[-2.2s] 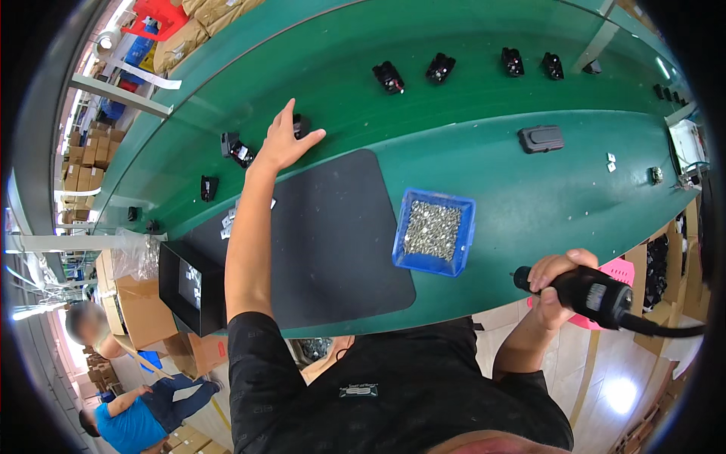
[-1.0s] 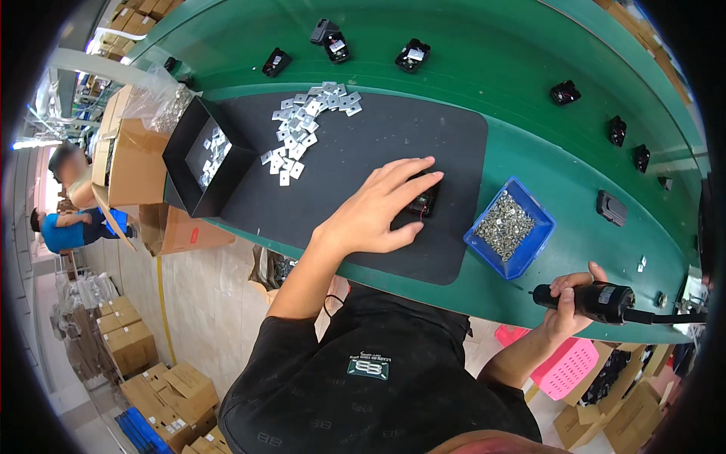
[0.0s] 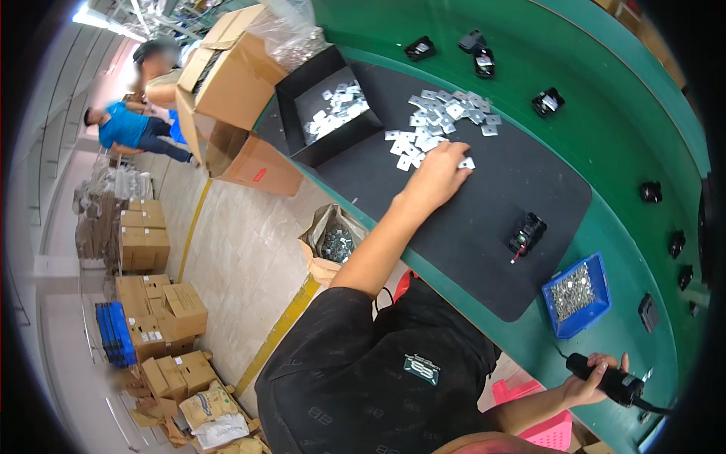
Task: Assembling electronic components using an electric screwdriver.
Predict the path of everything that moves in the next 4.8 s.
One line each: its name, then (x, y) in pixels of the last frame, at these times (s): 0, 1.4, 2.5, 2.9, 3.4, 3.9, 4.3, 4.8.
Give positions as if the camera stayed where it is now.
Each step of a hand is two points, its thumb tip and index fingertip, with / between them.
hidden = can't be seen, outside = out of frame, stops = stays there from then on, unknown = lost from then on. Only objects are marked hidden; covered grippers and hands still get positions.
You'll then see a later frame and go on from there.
black electric screwdriver: (608, 379) (600, 387) (619, 407) (617, 427) (617, 416) (618, 407) (623, 388) (628, 387)
black plastic housing with red wire: (526, 234) (526, 234) (526, 234) (526, 234) (526, 234) (526, 234) (521, 235) (537, 302)
small square metal plate: (466, 163) (524, 228) (545, 242) (545, 242) (545, 242) (545, 242) (523, 229) (541, 298)
small silver screw: hidden hidden hidden (557, 331) (554, 333) (597, 349) (591, 331) (602, 325)
left hand: (468, 170)/(466, 152) (513, 225)/(526, 203) (565, 306)/(571, 300) (552, 333)/(561, 325) (547, 334)/(558, 327) (515, 293)/(560, 223) (502, 253)/(532, 209) (509, 320)/(557, 279)
right hand: (604, 363)/(626, 354) (590, 367)/(619, 362) (614, 380)/(638, 374) (601, 437)/(642, 406) (605, 425)/(643, 391) (603, 417)/(641, 382) (609, 403)/(647, 362) (614, 398)/(657, 355)

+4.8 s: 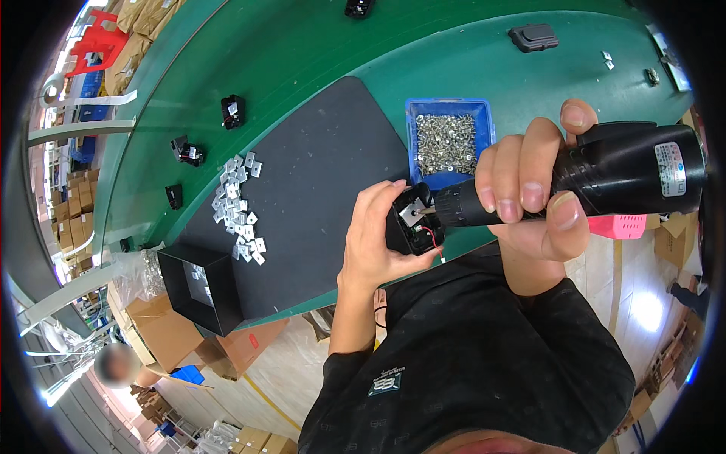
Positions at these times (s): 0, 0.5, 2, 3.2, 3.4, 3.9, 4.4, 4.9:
black electric screwdriver: (579, 182) (570, 185) (581, 123) (582, 105) (589, 105) (585, 101) (585, 104) (587, 111)
black plastic housing with red wire: (414, 219) (417, 221) (280, 67) (258, 81) stops
black plastic housing with red wire: (358, 7) (358, 7) (358, 7) (343, 179) stops
small square metal plate: (413, 212) (416, 214) (283, 63) (259, 77) stops
small square metal plate: hidden hidden hidden hidden hidden (267, 229) (307, 210) (355, 173)
left hand: (433, 244)/(402, 182) (439, 246)/(411, 184) (295, 88)/(268, 57) (365, 203)/(321, 160) (272, 210)/(261, 217) (272, 228)/(261, 224) (305, 221)/(300, 216) (354, 182)/(345, 174)
right hand: (572, 228)/(564, 83) (574, 235)/(568, 92) (542, 120)/(562, 90) (554, 103)/(561, 71) (567, 98)/(572, 70) (562, 96)/(570, 67) (561, 97)/(569, 68) (560, 104)/(571, 76)

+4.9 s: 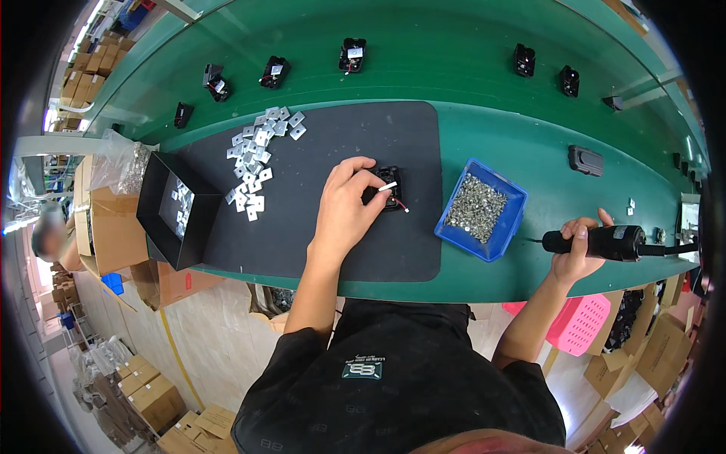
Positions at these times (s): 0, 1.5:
black electric screwdriver: (597, 242) (575, 214)
left hand: (383, 193)/(379, 183) (477, 211)/(476, 205)
right hand: (581, 226)/(600, 209) (552, 214)/(574, 200)

